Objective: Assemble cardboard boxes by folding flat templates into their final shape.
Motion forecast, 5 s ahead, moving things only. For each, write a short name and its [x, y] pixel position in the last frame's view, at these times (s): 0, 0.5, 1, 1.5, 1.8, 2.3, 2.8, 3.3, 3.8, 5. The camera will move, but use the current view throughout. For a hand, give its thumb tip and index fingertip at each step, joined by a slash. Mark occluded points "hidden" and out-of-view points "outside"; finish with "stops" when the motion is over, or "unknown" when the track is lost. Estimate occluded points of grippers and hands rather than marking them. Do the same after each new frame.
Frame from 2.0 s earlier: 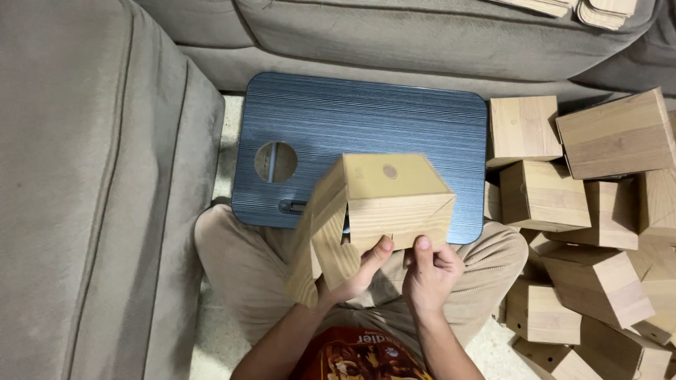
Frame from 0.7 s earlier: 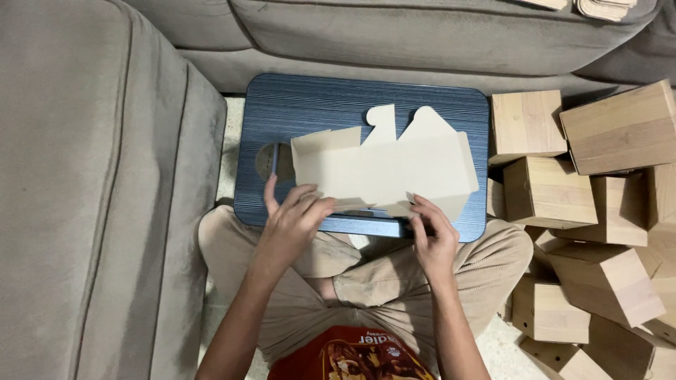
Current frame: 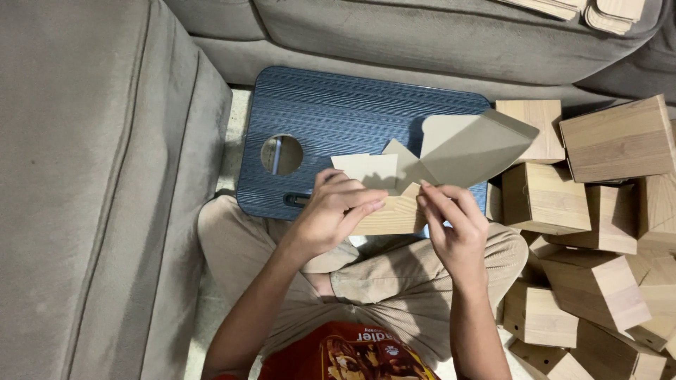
wood-grain cardboard box with hinged lid: [407, 185] [412, 176] [424, 177] [412, 178] [412, 175] [397, 176] [417, 196] [395, 202] [396, 189] [394, 202]
left hand: [375, 207]/[387, 197] [376, 213]/[387, 200] [380, 221]/[393, 208] [378, 223]/[389, 213] [379, 224]/[390, 217] [379, 217]/[386, 205] [386, 207]/[388, 177] [369, 209]/[409, 205] [398, 249]/[402, 278] [398, 263]/[406, 262]
right hand: [421, 194]/[422, 185] [432, 199]/[432, 197] [436, 210]/[437, 211] [417, 214]/[433, 204] [420, 212]/[436, 208] [401, 220]/[389, 205] [376, 260]/[388, 229] [395, 255]/[407, 233] [464, 295]/[434, 267] [424, 256]/[424, 268]

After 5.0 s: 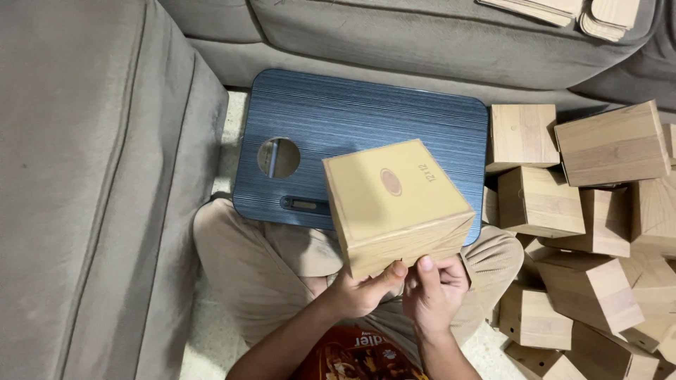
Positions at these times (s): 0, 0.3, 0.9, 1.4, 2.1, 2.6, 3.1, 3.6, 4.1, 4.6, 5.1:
wood-grain cardboard box with hinged lid: [397, 206] [397, 204] [381, 154] [389, 143] [389, 166] [389, 166] [390, 165] [387, 156] [384, 152] [388, 153] outside
left hand: [402, 267]/[410, 267] [391, 272]/[396, 252] [321, 182]/[344, 169] [361, 86]/[357, 50] [356, 158]/[362, 134] [355, 167]/[358, 141] [354, 169]/[356, 143] [355, 200]/[360, 161] [355, 195]/[363, 178] [360, 196]/[363, 174] [350, 199]/[345, 184]
right hand: [426, 260]/[426, 272] [392, 259]/[389, 263] [388, 261]/[381, 267] [458, 96]/[448, 86] [436, 160]/[425, 140] [433, 167]/[424, 144] [431, 167]/[423, 143] [413, 200]/[420, 157] [413, 193]/[410, 179] [410, 194]/[421, 179] [648, 281]/[675, 284]

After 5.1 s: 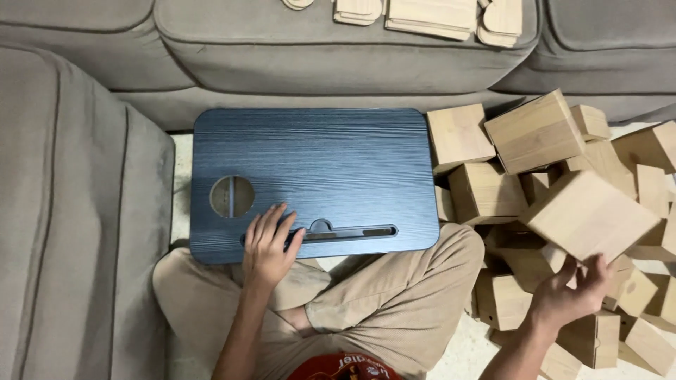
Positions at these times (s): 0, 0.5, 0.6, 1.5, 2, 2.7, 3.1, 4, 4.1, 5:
wood-grain cardboard box with hinged lid: [589, 214] [545, 183] stops
flat die-cut cardboard box template: [433, 12] [433, 12] [433, 12] outside [365, 91] [315, 181] [318, 178] [307, 172] [306, 172] [312, 180]
left hand: [302, 230]/[294, 216] [303, 229]/[295, 217] [303, 229]/[296, 217] [307, 225]/[300, 212] [315, 247]/[263, 210] [243, 221]/[223, 213] [356, 222]/[340, 182] [309, 200]/[302, 171] [291, 193]/[278, 164] [291, 206]/[288, 174]
right hand: [579, 255]/[598, 255] [541, 206]/[567, 189] [538, 196]/[563, 185] [440, 8]/[428, 1] [549, 42]/[522, 29] [413, 164]/[418, 154] [427, 185]/[417, 178] [346, 163]/[353, 140] [346, 163]/[351, 139] [338, 171]/[338, 145]

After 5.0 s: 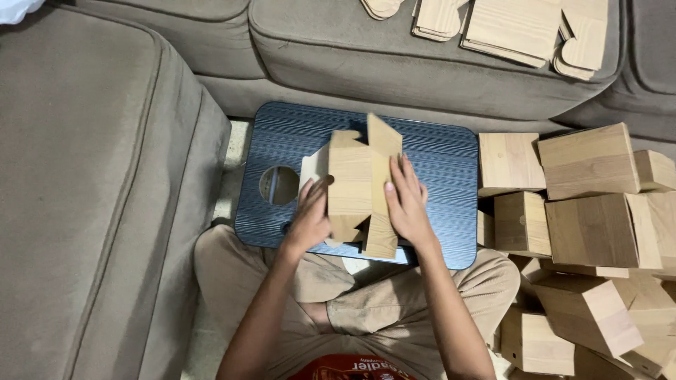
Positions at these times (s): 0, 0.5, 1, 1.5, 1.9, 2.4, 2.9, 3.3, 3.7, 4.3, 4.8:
flat die-cut cardboard box template: [361, 188] [353, 188] [381, 190] [337, 192] [340, 188] [389, 192] [335, 183] [328, 182] [327, 186] [323, 189] [329, 191]
left hand: [336, 210]/[339, 178] [316, 212]/[316, 188] [336, 228]/[342, 200] [350, 233]/[351, 199] [377, 231]/[376, 194] [397, 229]/[396, 190] [322, 209]/[327, 186] [377, 258]/[376, 221] [391, 222]/[380, 212] [390, 203]/[386, 199] [394, 247]/[381, 243]
right hand: [390, 184]/[392, 159] [363, 186]/[378, 157] [448, 177]/[438, 158] [364, 192]/[373, 164] [364, 189]/[373, 159] [404, 214]/[407, 180] [424, 241]/[427, 221] [412, 236]/[407, 223] [408, 213]/[424, 204] [415, 199]/[415, 193] [426, 142]/[421, 147]

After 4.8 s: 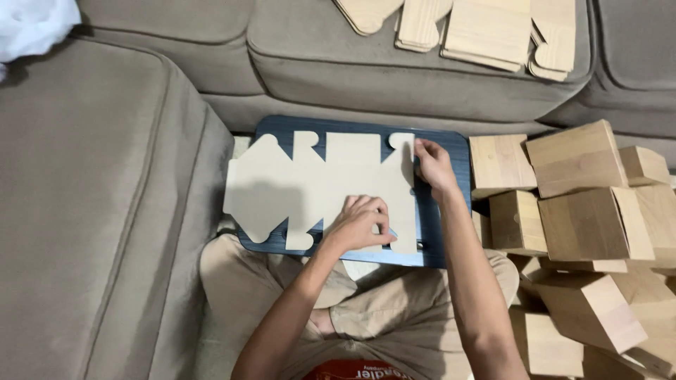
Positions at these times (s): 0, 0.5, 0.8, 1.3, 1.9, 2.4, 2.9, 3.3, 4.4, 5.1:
flat die-cut cardboard box template: [330, 190] [331, 184] [329, 180] [335, 187] [345, 196] [345, 193] [352, 193] [346, 193] [367, 195] [368, 188]
left hand: [393, 240]/[381, 237] [393, 234]/[384, 227] [394, 229]/[384, 221] [365, 256]/[366, 211] [377, 216]/[380, 195] [400, 221]/[393, 193] [397, 250]/[380, 252] [391, 239]/[387, 232] [336, 264]/[332, 256] [370, 205]/[353, 176]
right hand: [421, 139]/[416, 145] [402, 183]/[397, 160] [392, 174]/[386, 156] [398, 188]/[405, 162] [418, 169]/[433, 150] [412, 174]/[420, 159] [399, 170]/[411, 150] [384, 168]/[383, 164] [399, 156]/[396, 135] [364, 158]/[372, 144]

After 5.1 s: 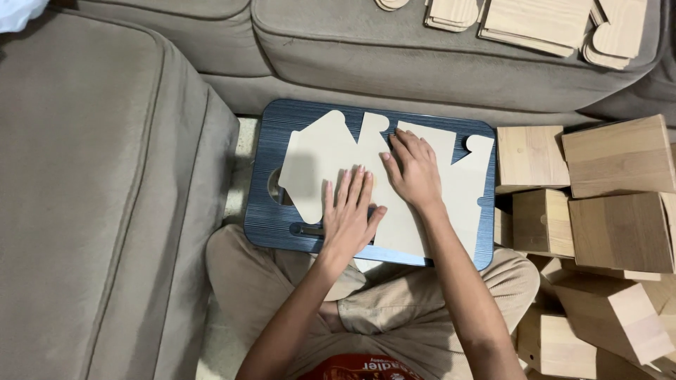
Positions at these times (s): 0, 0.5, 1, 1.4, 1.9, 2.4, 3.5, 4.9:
flat die-cut cardboard box template: [386, 188] [387, 191] [386, 192] [377, 180] [392, 191] [396, 194] [417, 186] [407, 183]
left hand: [387, 208]/[370, 174] [379, 200]/[366, 169] [363, 223]/[364, 222] [362, 217]/[361, 213] [322, 240]/[318, 239] [361, 229]/[354, 207] [343, 194]/[341, 183] [344, 197]/[332, 172]
right hand: [383, 154]/[391, 137] [384, 154]/[391, 137] [387, 152]/[379, 160] [364, 170]/[355, 145] [370, 189]/[374, 147] [386, 155]/[408, 127] [386, 120]/[393, 115] [331, 145]/[320, 129]

